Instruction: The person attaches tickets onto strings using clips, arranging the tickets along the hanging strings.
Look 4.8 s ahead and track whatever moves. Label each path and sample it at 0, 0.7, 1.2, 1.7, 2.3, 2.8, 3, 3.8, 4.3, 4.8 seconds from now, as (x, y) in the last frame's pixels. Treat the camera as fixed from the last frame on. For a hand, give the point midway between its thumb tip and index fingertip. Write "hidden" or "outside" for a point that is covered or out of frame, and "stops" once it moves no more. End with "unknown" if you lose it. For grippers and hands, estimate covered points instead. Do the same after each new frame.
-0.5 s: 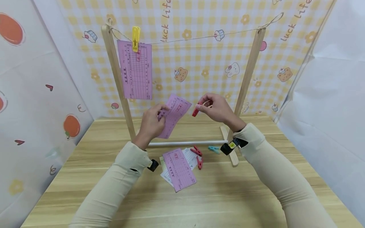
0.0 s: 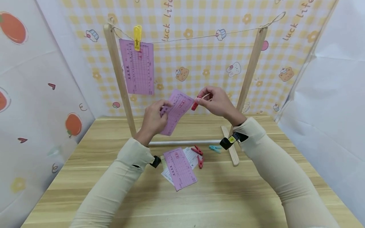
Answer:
pink paper ticket: (176, 112) (175, 106) (175, 100) (175, 89) (173, 81) (171, 73) (170, 71) stops
red clothespin: (196, 104) (192, 96) (192, 86) (191, 74) (187, 64) (186, 52) (185, 48) (177, 37) (168, 29) (169, 37)
left hand: (166, 109) (164, 104) (165, 98) (162, 89) (162, 79) (160, 72) (159, 70) stops
right hand: (195, 100) (191, 90) (191, 79) (191, 67) (187, 55) (184, 44) (182, 42) (179, 29) (171, 15) (170, 22)

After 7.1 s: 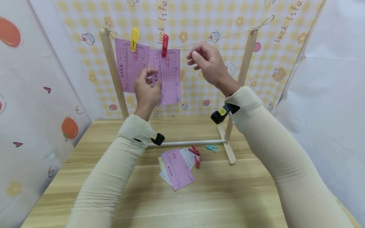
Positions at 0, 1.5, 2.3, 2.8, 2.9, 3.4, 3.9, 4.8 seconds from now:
left hand: (156, 76) (152, 98) (156, 118) (160, 130) (161, 131) (163, 141) (165, 148) (165, 157)
right hand: (189, 53) (204, 87) (209, 109) (209, 122) (210, 125) (211, 134) (210, 141) (209, 148)

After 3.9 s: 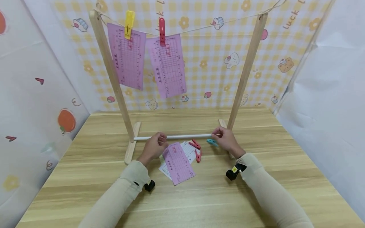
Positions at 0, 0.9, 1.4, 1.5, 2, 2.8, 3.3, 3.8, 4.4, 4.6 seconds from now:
pink paper ticket: (178, 163) (179, 164) (178, 164) (178, 164) (178, 164) (176, 162) (175, 160) (175, 158) (175, 154) (175, 152)
left hand: (164, 143) (165, 152) (165, 155) (165, 155) (166, 155) (166, 153) (164, 148) (167, 144) (170, 141) (170, 138)
right hand: (211, 136) (210, 143) (211, 146) (211, 146) (210, 146) (211, 145) (211, 144) (211, 141) (214, 139) (214, 137)

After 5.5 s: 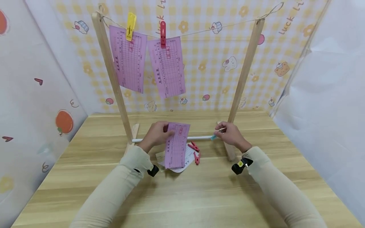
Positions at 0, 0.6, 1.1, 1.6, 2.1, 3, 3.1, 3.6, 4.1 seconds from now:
pink paper ticket: (177, 146) (181, 141) (184, 137) (189, 130) (192, 124) (196, 115) (197, 113) (199, 104) (202, 98)
teal clothespin: (215, 136) (216, 131) (216, 129) (215, 125) (216, 125) (216, 121) (216, 120) (217, 116) (218, 110)
left hand: (172, 132) (176, 127) (180, 123) (184, 117) (187, 112) (192, 102) (193, 101) (192, 93) (194, 83)
right hand: (214, 132) (215, 127) (215, 124) (216, 121) (217, 122) (216, 116) (216, 115) (216, 110) (217, 104)

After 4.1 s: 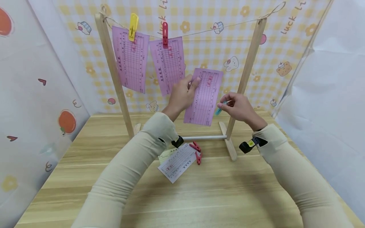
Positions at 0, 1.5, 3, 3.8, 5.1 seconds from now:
pink paper ticket: (204, 98) (204, 70) (199, 64) (198, 64) (196, 67)
teal clothespin: (220, 110) (225, 80) (216, 42) (202, 26) (198, 37)
left hand: (196, 83) (192, 61) (187, 57) stops
right hand: (219, 104) (226, 72) (218, 30) (209, 11) (201, 23)

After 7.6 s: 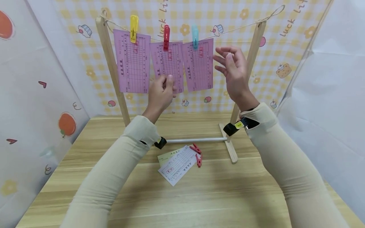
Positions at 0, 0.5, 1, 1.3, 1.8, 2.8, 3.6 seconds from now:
left hand: (170, 79) (167, 91) (165, 104) (164, 108) (166, 119) (171, 134) (176, 142)
right hand: (223, 50) (219, 73) (216, 90) (213, 99) (211, 113) (202, 137) (197, 148)

